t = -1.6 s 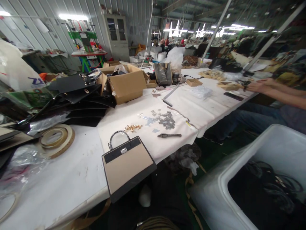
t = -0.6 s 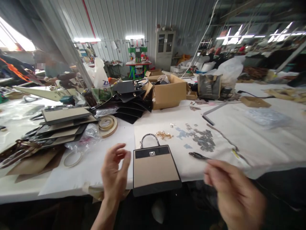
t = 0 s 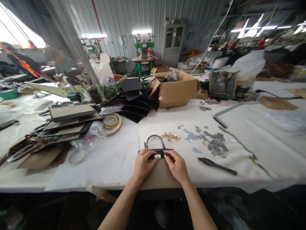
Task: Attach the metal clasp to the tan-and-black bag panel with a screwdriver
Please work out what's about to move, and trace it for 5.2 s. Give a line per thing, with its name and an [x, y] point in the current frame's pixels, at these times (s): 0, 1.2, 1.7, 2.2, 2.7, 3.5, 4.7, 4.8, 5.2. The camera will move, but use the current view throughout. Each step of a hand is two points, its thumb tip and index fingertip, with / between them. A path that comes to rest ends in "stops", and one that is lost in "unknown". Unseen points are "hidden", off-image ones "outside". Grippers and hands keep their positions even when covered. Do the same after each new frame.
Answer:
tan-and-black bag panel with handle and clasp: [159, 170] [159, 176] [160, 175] [159, 174] [158, 174] [161, 173] stops
left hand: [157, 158]/[156, 154] [154, 160]/[157, 157] [152, 159]/[155, 152] [152, 158]/[153, 150] [151, 158]/[145, 145] [154, 157]/[155, 150] [157, 164]/[161, 156] stops
right hand: [165, 155]/[162, 153] [162, 159]/[161, 156] [161, 155]/[161, 149] [160, 157]/[161, 140] [160, 157]/[162, 135] [161, 155]/[160, 138] stops

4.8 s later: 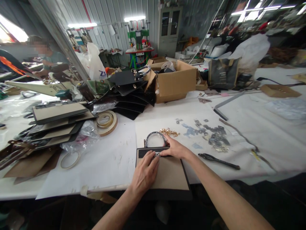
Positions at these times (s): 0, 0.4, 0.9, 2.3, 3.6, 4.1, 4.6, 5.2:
black screwdriver: [219, 161] [219, 161] [219, 161] [167, 137] [161, 139] [162, 141] [159, 155] [174, 148]
right hand: [160, 154]/[160, 136] [160, 154]/[160, 137] [169, 162]/[166, 153] [165, 129]/[164, 134] [155, 131]/[160, 136] [154, 140]/[156, 144] [151, 152]/[153, 155] [169, 141]/[171, 146]

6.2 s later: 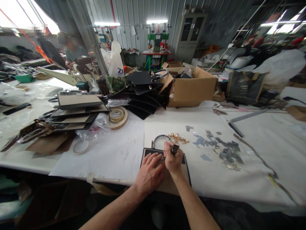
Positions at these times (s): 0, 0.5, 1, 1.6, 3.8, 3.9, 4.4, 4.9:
black screwdriver: [172, 151] [180, 152] [176, 151] [174, 151] [168, 144] [163, 150] [186, 148] [173, 157]
right hand: [166, 144]/[166, 154] [177, 140]/[179, 152] [170, 140]/[172, 151] [168, 141]/[170, 153] [162, 136]/[164, 146] [156, 145]/[160, 153] [181, 140]/[182, 147] [165, 152]/[168, 162]

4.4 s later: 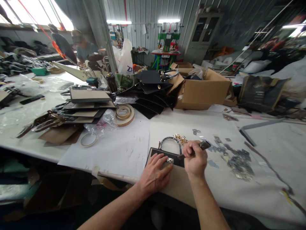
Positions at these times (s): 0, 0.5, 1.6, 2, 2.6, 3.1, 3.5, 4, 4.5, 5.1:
tan-and-black bag panel with handle and clasp: [172, 177] [171, 179] [171, 176] [172, 176] [172, 177] [179, 180] [173, 178] [176, 178] [176, 178] [166, 171]
black screwdriver: [194, 151] [179, 159] [178, 154] [179, 153] [219, 178] [208, 172] [212, 167] stops
left hand: [168, 173]/[173, 165] [169, 173]/[172, 167] [169, 173]/[172, 167] [169, 173]/[173, 167] [168, 172]/[173, 165] [169, 168]/[175, 161] [163, 163]/[164, 149] [164, 154]/[155, 140] [161, 152]/[156, 142] [139, 145]/[136, 139]
right hand: [190, 143]/[190, 150] [172, 153]/[174, 164] [171, 145]/[174, 156] [174, 145]/[176, 156] [209, 167]/[213, 178] [202, 170]/[202, 162] [187, 176]/[186, 167] [190, 169]/[198, 158] [191, 168]/[198, 157] [195, 171]/[196, 163]

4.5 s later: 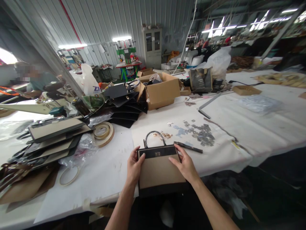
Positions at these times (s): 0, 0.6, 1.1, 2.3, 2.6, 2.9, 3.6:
tan-and-black bag panel with handle and clasp: [161, 170] [151, 169] stops
strip of tan tape: [98, 210] [98, 210] [98, 210] [139, 183] [138, 184] [141, 186] [157, 184]
left hand: [144, 154]/[139, 147] [123, 157]/[120, 152] [74, 221]/[75, 219] [162, 170]/[158, 181] [161, 174]/[157, 184] [160, 172]/[158, 184] [154, 187]/[158, 190]
right hand: [171, 157]/[174, 145] [174, 157]/[175, 150] [174, 159]/[175, 154] [175, 167]/[170, 155] [162, 175]/[160, 167] [164, 174]/[160, 160] [162, 181]/[164, 186]

